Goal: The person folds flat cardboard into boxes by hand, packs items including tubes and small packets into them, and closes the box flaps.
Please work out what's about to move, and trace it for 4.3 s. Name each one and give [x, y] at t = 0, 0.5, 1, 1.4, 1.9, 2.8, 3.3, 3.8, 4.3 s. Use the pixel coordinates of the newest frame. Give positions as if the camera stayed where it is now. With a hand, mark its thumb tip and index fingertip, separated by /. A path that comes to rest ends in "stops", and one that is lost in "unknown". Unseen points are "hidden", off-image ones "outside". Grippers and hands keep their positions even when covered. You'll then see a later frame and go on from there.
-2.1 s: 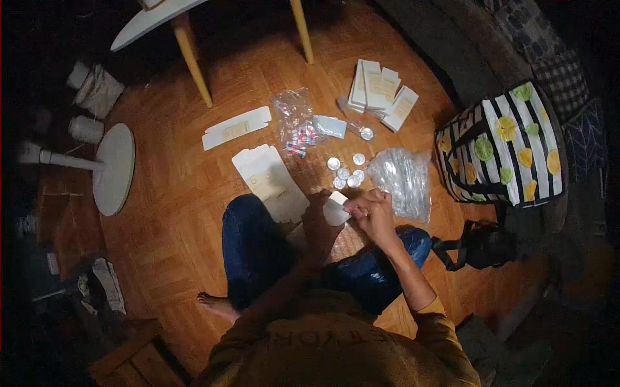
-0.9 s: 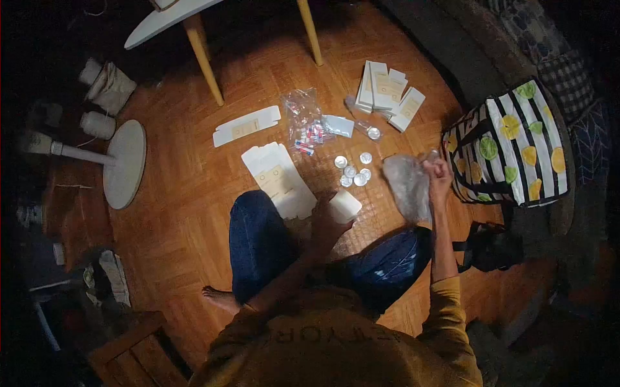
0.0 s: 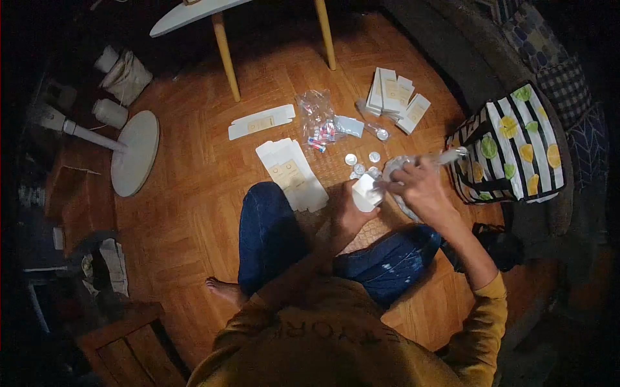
white cardboard box with gold label: [366, 196] [374, 219] [362, 249] [363, 254] [367, 261] stops
clear wrapped tube with silver cap: [424, 165] [377, 155] [362, 190] [364, 206] hidden hidden hidden hidden hidden
left hand: [376, 211]/[358, 181] [392, 222]/[371, 193] [388, 226]/[372, 208] [388, 234]/[366, 210] [392, 240]/[371, 210] [384, 241]/[376, 218] [371, 225]/[372, 217] [378, 225]/[380, 223] [377, 225]/[377, 224]
right hand: [397, 191]/[387, 183] [385, 168]/[391, 139] [368, 196]/[367, 178] [373, 205]/[369, 192] [377, 214]/[375, 205] [390, 232]/[394, 221] [388, 232]/[388, 226] [387, 229]/[386, 223] [384, 230]/[383, 229]

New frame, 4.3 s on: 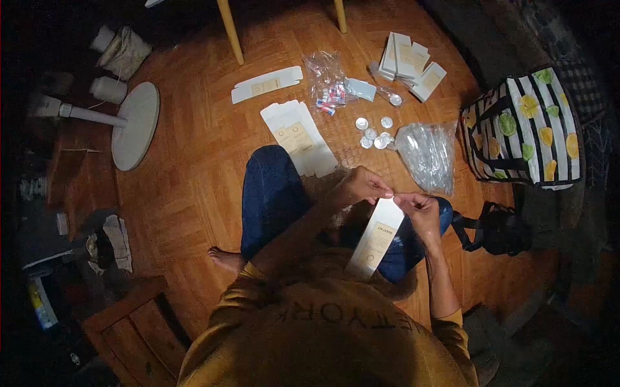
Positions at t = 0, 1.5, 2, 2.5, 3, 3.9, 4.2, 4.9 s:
white cardboard box with gold label: [377, 237] [406, 58] stops
white cardboard box with gold label: [304, 138] [304, 129] [307, 128] [320, 152] [365, 203] [373, 221] [364, 181] [366, 192]
left hand: [390, 193]/[390, 193] [307, 133]/[289, 127] [310, 143]/[299, 141] [316, 152]/[327, 151] [373, 208]/[387, 203] [380, 222]/[384, 220] [365, 155]/[369, 163] [350, 143]/[364, 143]
right hand: [397, 200]/[396, 198] [407, 86]/[411, 82] [314, 152]/[326, 138] [332, 190]/[337, 174] [398, 171]/[402, 148] [401, 197]/[398, 183] [372, 206]/[364, 208] [380, 228]/[372, 240]

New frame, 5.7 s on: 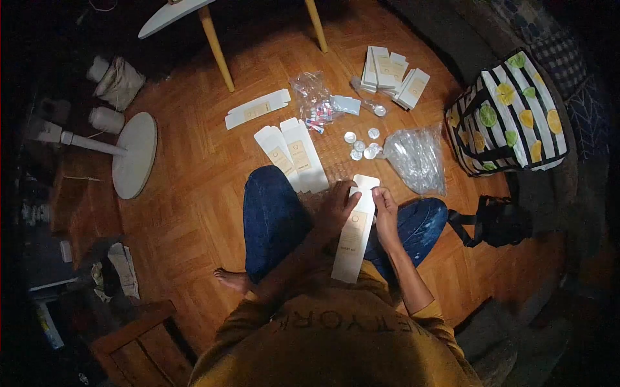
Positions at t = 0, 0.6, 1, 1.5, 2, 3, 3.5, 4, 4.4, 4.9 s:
white cardboard box with gold label: [355, 229] [361, 235] [361, 234] [365, 235] [363, 227] [355, 144] [356, 158] [355, 161] [351, 160] [364, 170]
clear wrapped tube with silver cap: hidden hidden hidden hidden hidden hidden [418, 149] [442, 139] [391, 141] [375, 142]
left hand: [360, 199]/[355, 184] [380, 225]/[360, 185] [379, 225]/[361, 182] [381, 229]/[365, 186] [375, 210]/[364, 183] [365, 160]/[350, 140] [359, 173]/[340, 154] [362, 176]/[340, 155] [358, 177]/[337, 154] [372, 188]/[354, 160]
right hand: [373, 195]/[369, 192] [391, 182]/[387, 179] [376, 191]/[373, 188] [383, 193]/[379, 191] [383, 191]/[383, 182] [367, 136]/[369, 133] [416, 143]/[421, 142] [464, 129]/[463, 125] [413, 149]/[404, 133] [378, 148]/[368, 123]

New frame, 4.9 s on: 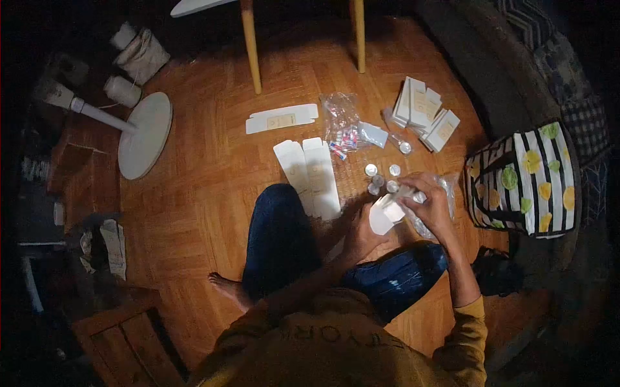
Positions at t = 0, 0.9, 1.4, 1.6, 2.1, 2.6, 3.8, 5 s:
white cardboard box with gold label: [385, 217] [353, 197] [354, 196] [359, 204] [353, 225] [353, 225] [353, 225] [366, 224]
clear wrapped tube with silver cap: [404, 195] [361, 183] hidden hidden hidden hidden hidden hidden
small pale blue packet: hidden hidden [367, 131] [380, 142] [397, 182] [423, 174] [400, 198] [419, 220]
small pale blue packet: [373, 134] [373, 134] [368, 133] [381, 144] [394, 184] [345, 165] [357, 163] [357, 163]
small pale blue packet: hidden hidden [369, 135] [382, 145] [396, 187] [422, 177] [389, 169] [389, 169]
left hand: [387, 234]/[375, 203] [370, 211]/[354, 190] [368, 209]/[354, 189] [371, 217]/[354, 191] [391, 188]/[392, 168] [349, 159]/[351, 161] [367, 165]/[345, 147] [372, 227]/[351, 201]
right hand: [404, 201]/[401, 176] [352, 188]/[354, 181] [376, 138]/[378, 127] [387, 154]/[391, 146] [403, 178]/[400, 175] [429, 170]/[428, 167] [401, 198]/[400, 193] [447, 219]/[443, 210]

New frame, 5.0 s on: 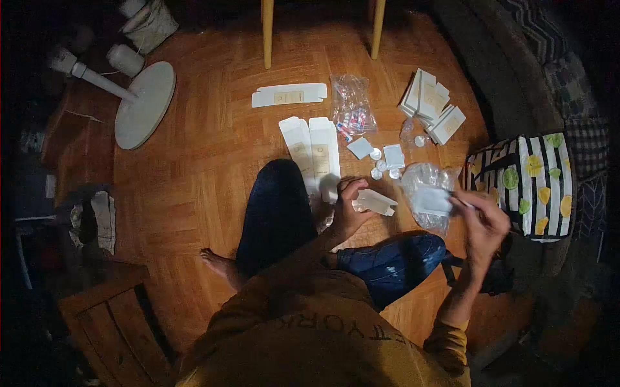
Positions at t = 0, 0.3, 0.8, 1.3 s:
small pale blue packet: [434, 201] [454, 246] [391, 201] [379, 206]
left hand: [378, 209]/[361, 180] [385, 208]/[374, 183] [386, 212]/[386, 179] [370, 223]/[368, 188]
right hand: [461, 203]/[458, 193] [473, 258]/[472, 240] [409, 215]/[406, 206] [384, 218]/[377, 212]

